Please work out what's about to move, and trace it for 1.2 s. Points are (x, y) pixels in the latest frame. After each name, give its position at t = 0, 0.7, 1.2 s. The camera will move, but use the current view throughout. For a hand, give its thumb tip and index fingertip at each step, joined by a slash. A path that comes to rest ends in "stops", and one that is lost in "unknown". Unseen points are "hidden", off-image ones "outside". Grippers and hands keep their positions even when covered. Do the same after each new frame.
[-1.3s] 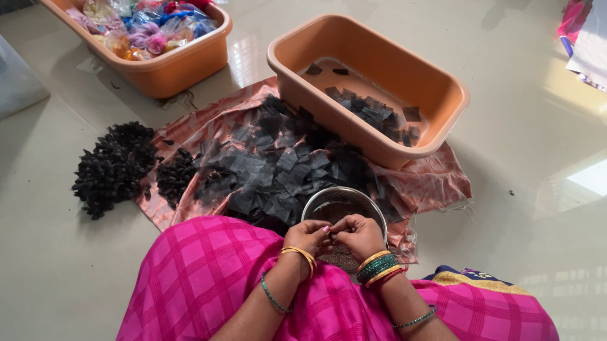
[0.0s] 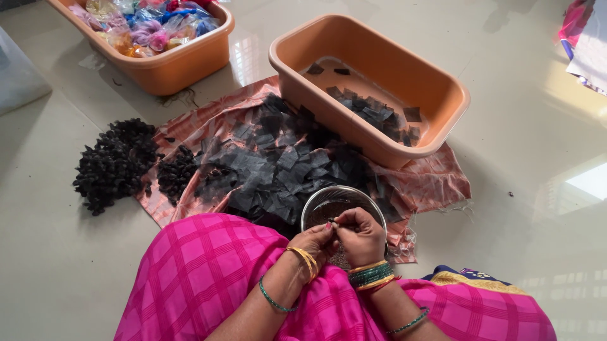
left hand: (329, 225)/(335, 226) (327, 221)/(328, 227) (324, 224)/(322, 226)
right hand: (337, 225)/(338, 220) (330, 230)/(325, 213) (331, 223)/(331, 223)

